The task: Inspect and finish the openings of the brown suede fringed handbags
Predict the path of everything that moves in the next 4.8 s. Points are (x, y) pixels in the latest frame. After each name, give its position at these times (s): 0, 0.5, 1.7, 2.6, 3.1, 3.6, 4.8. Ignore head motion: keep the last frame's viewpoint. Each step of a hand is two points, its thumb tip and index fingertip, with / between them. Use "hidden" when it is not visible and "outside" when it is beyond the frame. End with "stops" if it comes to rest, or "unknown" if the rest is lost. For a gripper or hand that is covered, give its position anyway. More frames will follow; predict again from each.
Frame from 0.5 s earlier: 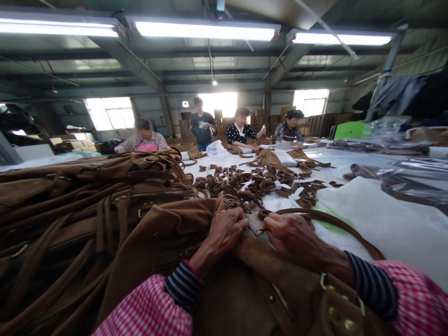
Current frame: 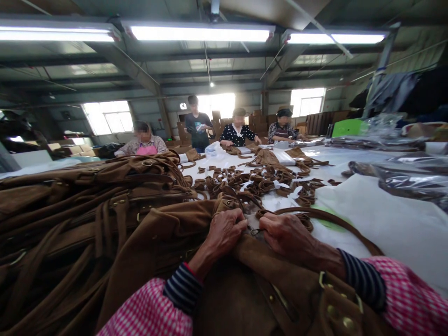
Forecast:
brown suede fringed handbag: (237, 282) (238, 282) (236, 288) (236, 284) (234, 285) (236, 282) (233, 260)
right hand: (269, 231)/(267, 235) (265, 230)/(264, 235) (268, 206)/(274, 209) (283, 228)/(285, 235) (252, 215)/(258, 223) (249, 220)/(252, 226) (248, 216)/(250, 223)

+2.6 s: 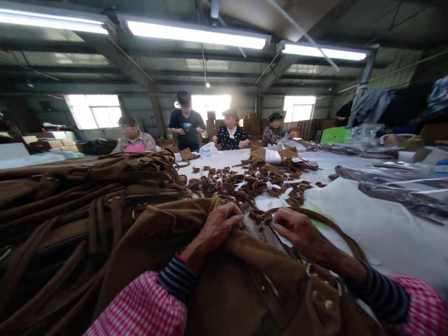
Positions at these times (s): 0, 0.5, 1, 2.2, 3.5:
brown suede fringed handbag: (230, 278) (228, 279) (230, 276) (228, 256) (236, 279)
left hand: (243, 217)/(241, 222) (242, 216)/(241, 221) (242, 219)/(241, 223) (242, 216)/(240, 222) (239, 253)/(264, 242)
right hand: (274, 225)/(276, 231) (246, 213)/(251, 221) (243, 217)/(246, 223) (242, 214)/(244, 221) (282, 225)/(272, 216)

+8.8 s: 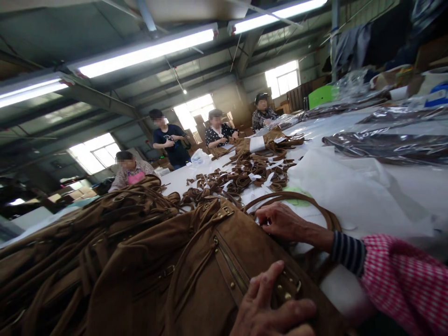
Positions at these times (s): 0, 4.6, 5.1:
brown suede fringed handbag: (210, 278) (175, 264) (175, 264)
brown suede fringed handbag: hidden (81, 231) (54, 233)
left hand: outside/(311, 333) (89, 227)/(84, 221) (31, 236)/(42, 229)

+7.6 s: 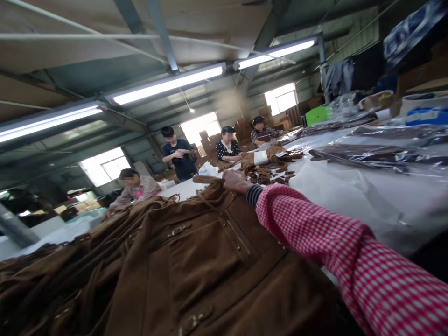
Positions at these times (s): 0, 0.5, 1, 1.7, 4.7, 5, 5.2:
brown suede fringed handbag: (206, 261) (210, 273) (214, 273) (226, 256) (216, 248) (219, 248) (218, 252)
right hand: (224, 186)/(225, 183) (233, 201)/(232, 200) (224, 224)/(222, 219) (255, 228)/(253, 222) (246, 240)/(238, 220) (236, 206)/(238, 209) (227, 209)/(231, 211)

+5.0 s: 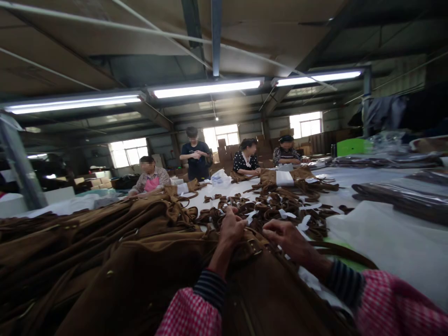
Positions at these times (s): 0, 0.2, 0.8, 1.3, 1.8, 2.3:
brown suede fringed handbag: (227, 291) (225, 296) (220, 295) (229, 327) outside outside
left hand: (244, 223)/(238, 212) (236, 224)/(236, 229) (227, 202)/(231, 214) (230, 200)/(228, 203) outside/(396, 334) outside
right hand: (262, 236)/(263, 241) (247, 235)/(251, 238) (240, 215)/(240, 216) (272, 245)/(269, 244) outside unknown

